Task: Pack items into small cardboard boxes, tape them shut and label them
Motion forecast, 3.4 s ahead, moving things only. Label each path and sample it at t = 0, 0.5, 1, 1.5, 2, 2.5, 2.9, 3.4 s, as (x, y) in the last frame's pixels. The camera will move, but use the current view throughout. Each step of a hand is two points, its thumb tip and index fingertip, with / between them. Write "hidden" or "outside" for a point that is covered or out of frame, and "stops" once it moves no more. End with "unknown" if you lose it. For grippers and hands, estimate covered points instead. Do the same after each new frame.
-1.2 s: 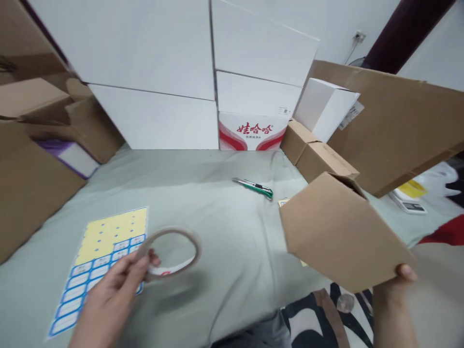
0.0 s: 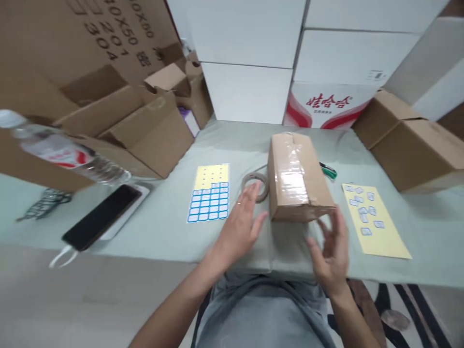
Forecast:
sheet of blue-bordered labels: (210, 192) (209, 193) (217, 215) (222, 216) stops
small blue-bordered label sticker: (215, 186) (216, 186) (227, 209) (235, 216) (237, 218) (310, 234) (301, 217) hidden
left hand: (256, 209)/(252, 184) (210, 197)/(199, 191) (216, 212)/(225, 204) (229, 219)/(236, 205) (234, 221)/(240, 212) (222, 199)/(205, 176) (288, 216)/(292, 192) (295, 214)/(292, 192)
right hand: (311, 241)/(337, 216) (236, 229)/(229, 221) (235, 207)/(247, 206) (240, 222)/(229, 214) (238, 222)/(234, 226) (308, 239)/(306, 243) (297, 222)/(297, 229) (298, 222)/(294, 220)

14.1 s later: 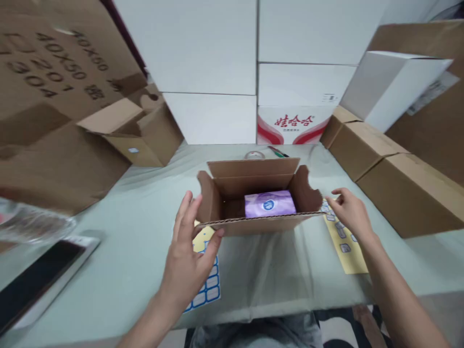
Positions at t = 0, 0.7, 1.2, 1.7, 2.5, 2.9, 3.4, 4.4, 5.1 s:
roll of clear tape: (254, 156) (254, 156) (254, 156) (254, 156) (254, 156) (254, 156) (253, 157) (259, 177) (247, 199)
small cardboard box with notched flaps: (257, 198) (261, 195) (259, 195) (263, 196) (262, 200) (264, 201) (264, 201) (258, 210) (243, 214)
left hand: (218, 230)/(204, 200) (198, 228)/(202, 217) (205, 228)/(196, 212) (209, 226)/(217, 224) (216, 199)/(225, 192) (235, 208)/(240, 194) (243, 232)/(244, 201) (239, 186)/(246, 194) (242, 200)/(240, 209)

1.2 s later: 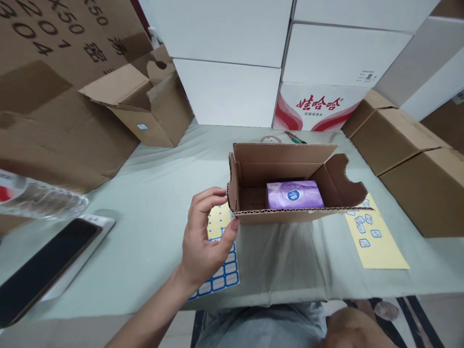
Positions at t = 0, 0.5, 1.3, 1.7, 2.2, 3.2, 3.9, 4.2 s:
roll of clear tape: (270, 140) (270, 140) (270, 140) (270, 140) (273, 142) (344, 162) (312, 193) (309, 199)
small cardboard box with notched flaps: (290, 186) (296, 187) (287, 191) (289, 192) (291, 192) (294, 203) (281, 206) (281, 206)
left hand: (235, 218)/(228, 201) (246, 218)/(250, 215) (243, 187)/(252, 180) (266, 199)/(270, 183) (271, 223)/(272, 191) (279, 174)/(281, 184) (285, 191)/(278, 201) (283, 205)/(276, 209)

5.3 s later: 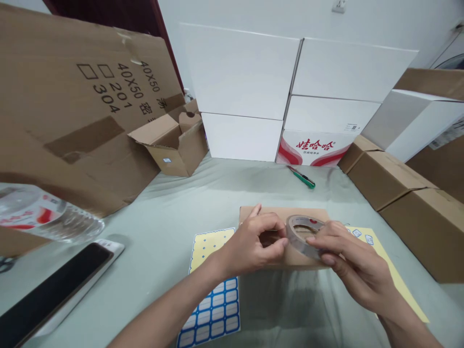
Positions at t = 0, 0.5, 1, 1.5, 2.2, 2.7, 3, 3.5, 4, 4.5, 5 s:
left hand: (286, 245)/(281, 245) (287, 248)/(283, 244) (290, 250)/(283, 250) (288, 252)/(282, 249) (287, 253)/(280, 252) (285, 244)/(282, 244) (283, 241)/(283, 245) (277, 238)/(277, 243) (280, 242)/(285, 248) stops

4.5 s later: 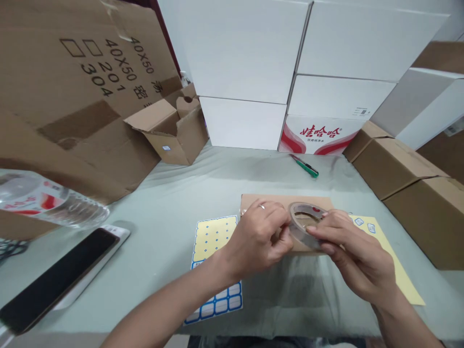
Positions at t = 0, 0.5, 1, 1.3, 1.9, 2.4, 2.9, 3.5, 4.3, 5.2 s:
roll of clear tape: (310, 223) (309, 223) (311, 223) (309, 221) (313, 214) (312, 197) (328, 199) (323, 209) (324, 212) (334, 211)
left hand: (283, 225)/(288, 236) (281, 228)/(281, 234) (289, 222)/(289, 230) (284, 215)/(284, 224) (285, 211)/(292, 212) (287, 217)/(289, 222) (291, 212)/(283, 212) (270, 209)/(274, 198) (265, 209)/(272, 200) (285, 245)/(286, 215)
right hand: (322, 247)/(307, 233) (326, 244)/(309, 231) (326, 243)/(311, 231) (334, 240)/(319, 229) (331, 236)/(322, 216) (324, 214)/(325, 191) (326, 213)/(324, 206) (346, 225)/(340, 211) (354, 223)/(333, 199) (364, 221)/(338, 198)

